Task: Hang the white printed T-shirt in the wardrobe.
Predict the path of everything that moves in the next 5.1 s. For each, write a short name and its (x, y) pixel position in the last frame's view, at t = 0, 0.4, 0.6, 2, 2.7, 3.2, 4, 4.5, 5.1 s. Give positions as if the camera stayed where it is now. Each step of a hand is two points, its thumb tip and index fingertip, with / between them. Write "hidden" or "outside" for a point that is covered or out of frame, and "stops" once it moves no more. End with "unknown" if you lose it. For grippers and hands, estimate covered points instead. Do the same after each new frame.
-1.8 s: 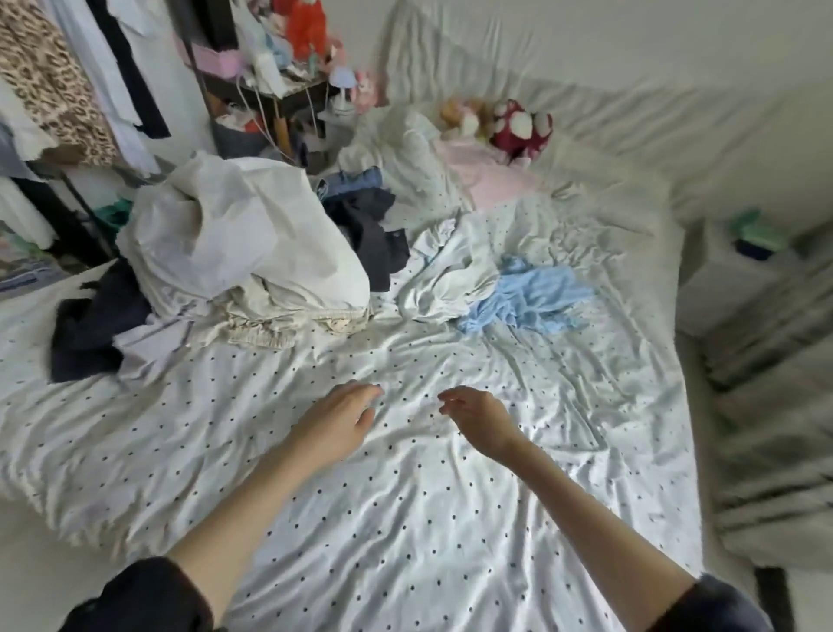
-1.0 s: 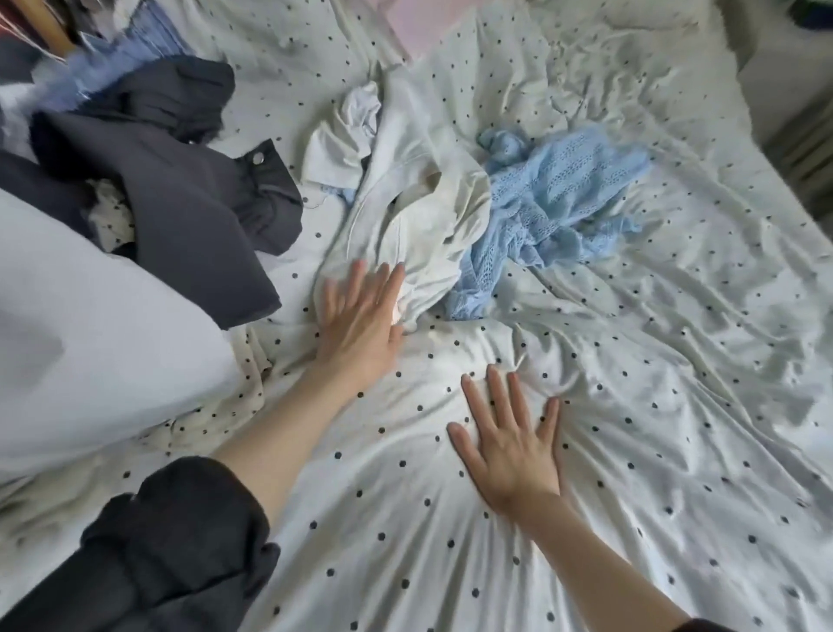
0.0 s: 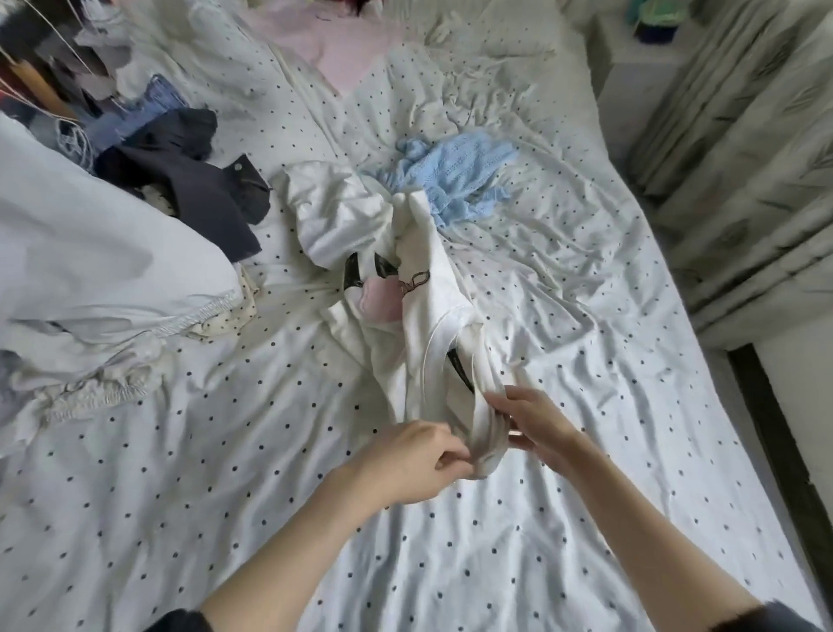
white printed T-shirt: (410, 319) (431, 301) (431, 306) hidden hidden hidden hidden hidden hidden
left hand: (473, 459)/(464, 463) (452, 331)/(471, 314) (474, 354)/(494, 319) unknown
right hand: (481, 395)/(479, 407) (473, 406)/(494, 409) (501, 438)/(498, 437) unknown

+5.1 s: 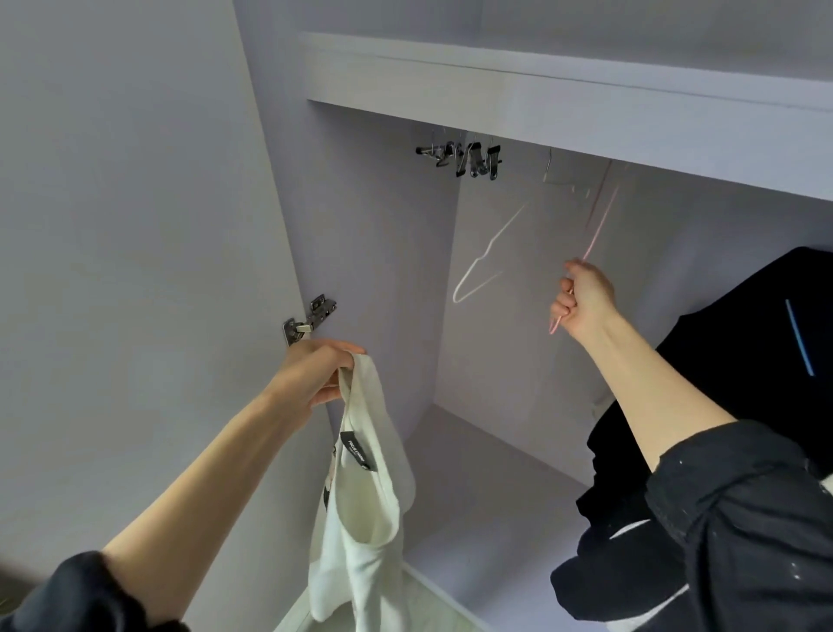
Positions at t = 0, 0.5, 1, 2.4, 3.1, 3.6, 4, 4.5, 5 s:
white printed T-shirt: (362, 508) (376, 545) (404, 591) (377, 614) (417, 573) (441, 551) (445, 561) (400, 558) (392, 540)
pink hanger: (588, 250) (573, 388) (560, 448) (560, 354) (467, 401) (488, 406) (475, 414) (440, 411) (441, 417)
left hand: (348, 367)/(365, 353) (370, 406)/(390, 400) (372, 438)/(372, 443) (368, 448)/(379, 455) (332, 429)/(336, 431) (355, 425)/(352, 424) (359, 433)/(362, 428) (341, 412)/(359, 414) (319, 399)/(325, 389)
right hand: (563, 267)/(568, 269) (572, 415)/(581, 448) (609, 450)/(586, 475) (550, 381)/(569, 441) (531, 406)/(537, 454) (555, 406)/(547, 449) (546, 417)/(531, 464) (495, 444)/(500, 490) (489, 434)/(516, 482)

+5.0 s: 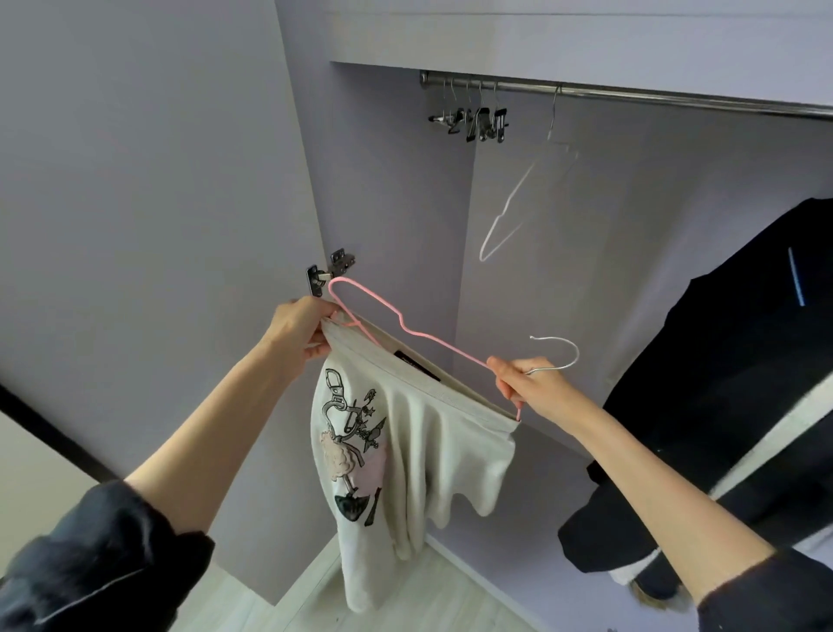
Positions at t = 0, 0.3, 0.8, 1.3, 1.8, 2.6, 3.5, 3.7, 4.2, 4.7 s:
white printed T-shirt: (397, 443) (399, 430) (361, 447) (345, 449) (385, 422) (375, 431) (433, 448) (438, 446) (448, 432) (451, 433)
pink hanger: (449, 362) (511, 297) (499, 359) (488, 372) (444, 366) (411, 316) (419, 335) (435, 324) (479, 316) (510, 313)
left hand: (335, 319)/(341, 311) (321, 308)/(327, 304) (336, 322)/(338, 325) (336, 307)/(337, 319) (413, 318)/(412, 306) (351, 285)/(355, 279) (374, 317)/(379, 321) (381, 321)/(382, 317) (335, 336)/(342, 334) (301, 340)/(318, 333)
right hand: (487, 354)/(510, 394) (561, 301)/(564, 343) (504, 317)/(525, 356) (481, 325)/(504, 364) (436, 291)/(432, 343) (485, 422)/(481, 410) (502, 361)/(505, 359) (529, 342)/(531, 352) (569, 337)/(567, 347) (589, 336)/(588, 347)

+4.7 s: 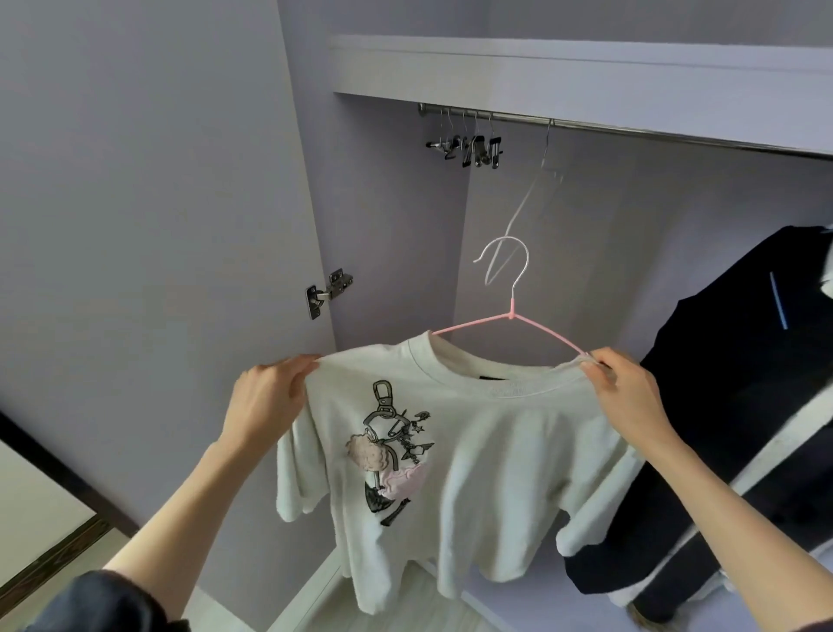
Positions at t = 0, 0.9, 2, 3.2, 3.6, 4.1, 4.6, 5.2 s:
white printed T-shirt: (449, 456) (438, 461) (548, 545) (639, 380) (648, 379) (664, 396) (638, 430) (638, 430)
pink hanger: (508, 336) (446, 338) (580, 402) (772, 225) (793, 228) outside outside hidden
left hand: (301, 362)/(317, 354) (326, 367)/(349, 343) (476, 362)/(502, 348) (559, 180)/(662, 116) (559, 181)/(665, 112) (559, 191)/(657, 116) (548, 270)/(579, 225) outside/(106, 624)
right hand: (585, 359)/(584, 370) (537, 369)/(539, 355) (584, 446)/(559, 395) (754, 247)/(753, 224) (776, 249)/(777, 229) (810, 267)/(820, 251) (685, 290)/(687, 264) (183, 587)/(177, 557)

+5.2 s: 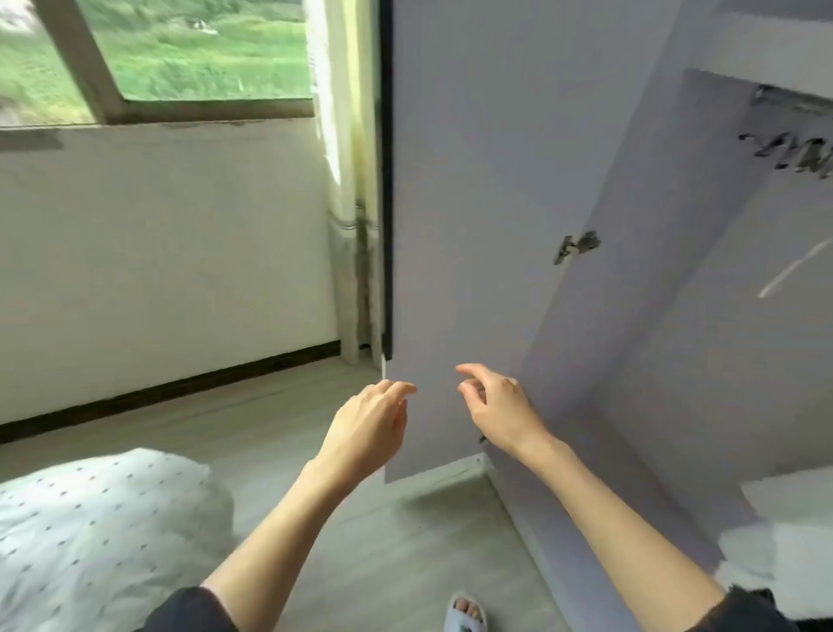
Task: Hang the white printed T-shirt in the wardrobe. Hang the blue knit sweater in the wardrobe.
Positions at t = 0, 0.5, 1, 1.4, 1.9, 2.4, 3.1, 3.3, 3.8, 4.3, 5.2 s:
left hand: (402, 395)/(415, 379) outside outside outside outside outside outside outside outside outside outside
right hand: (463, 382)/(455, 367) outside outside outside outside outside outside outside (56, 457)/(52, 458) outside outside

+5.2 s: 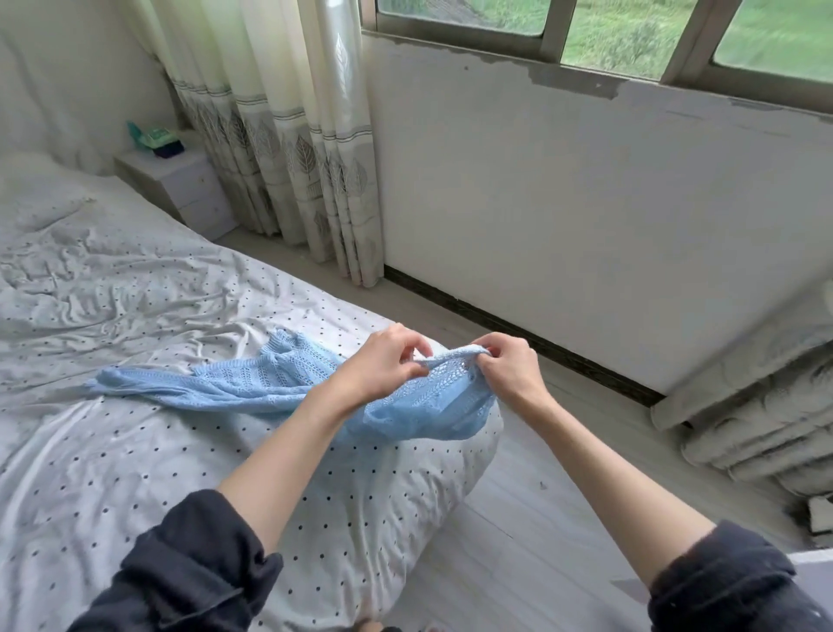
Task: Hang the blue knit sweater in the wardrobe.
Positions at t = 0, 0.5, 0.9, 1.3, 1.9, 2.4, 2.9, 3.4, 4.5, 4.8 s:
blue knit sweater: (306, 384) (540, 396) outside hidden hidden hidden hidden hidden hidden hidden
left hand: (427, 368)/(428, 355) (520, 303)/(533, 299) (798, 381)/(801, 388) outside outside unknown
right hand: (482, 356)/(463, 347) (775, 326)/(752, 306) outside unknown

